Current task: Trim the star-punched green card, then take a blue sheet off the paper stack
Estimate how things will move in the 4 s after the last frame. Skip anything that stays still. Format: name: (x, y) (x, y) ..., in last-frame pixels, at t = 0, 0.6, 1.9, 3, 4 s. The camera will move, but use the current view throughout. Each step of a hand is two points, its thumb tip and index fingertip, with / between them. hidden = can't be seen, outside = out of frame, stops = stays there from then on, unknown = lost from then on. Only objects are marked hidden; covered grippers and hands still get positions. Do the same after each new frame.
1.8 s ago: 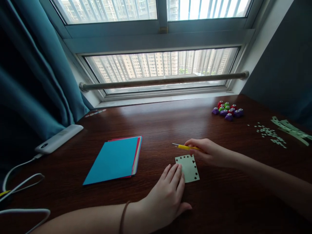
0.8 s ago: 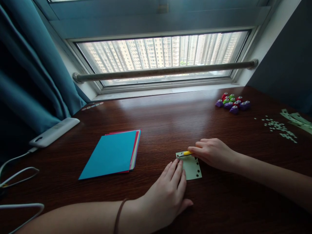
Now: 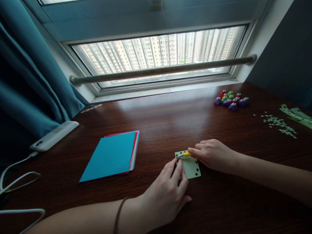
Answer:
yellow utility knife: (188, 154) (201, 153) (193, 144) stops
star-punched green card: (188, 165) (188, 165) (189, 164) (186, 158) (189, 159)
right hand: (197, 154)/(192, 154) (209, 153)/(204, 153) (192, 151)/(196, 151) (193, 151)/(196, 151) (194, 153)/(196, 153)

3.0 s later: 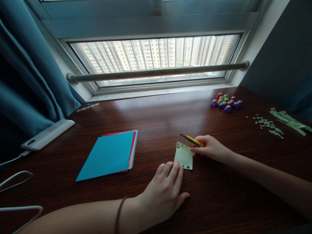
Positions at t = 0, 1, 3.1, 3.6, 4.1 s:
yellow utility knife: (194, 141) (193, 142) hidden (273, 124) (255, 126)

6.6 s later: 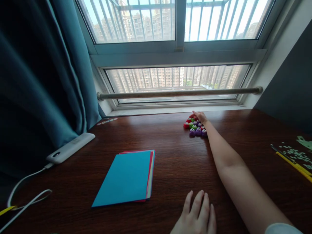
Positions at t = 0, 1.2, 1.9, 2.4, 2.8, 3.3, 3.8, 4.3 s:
blue paper sheet: (127, 177) (127, 177) (127, 177) (129, 177) (127, 174) (157, 188) (212, 194) (204, 179)
left hand: (211, 221)/(213, 206) outside/(218, 227) (128, 207)/(129, 191) (124, 206)/(127, 192) (122, 203)/(125, 192) (143, 220)/(155, 212) outside/(211, 224) outside/(213, 218)

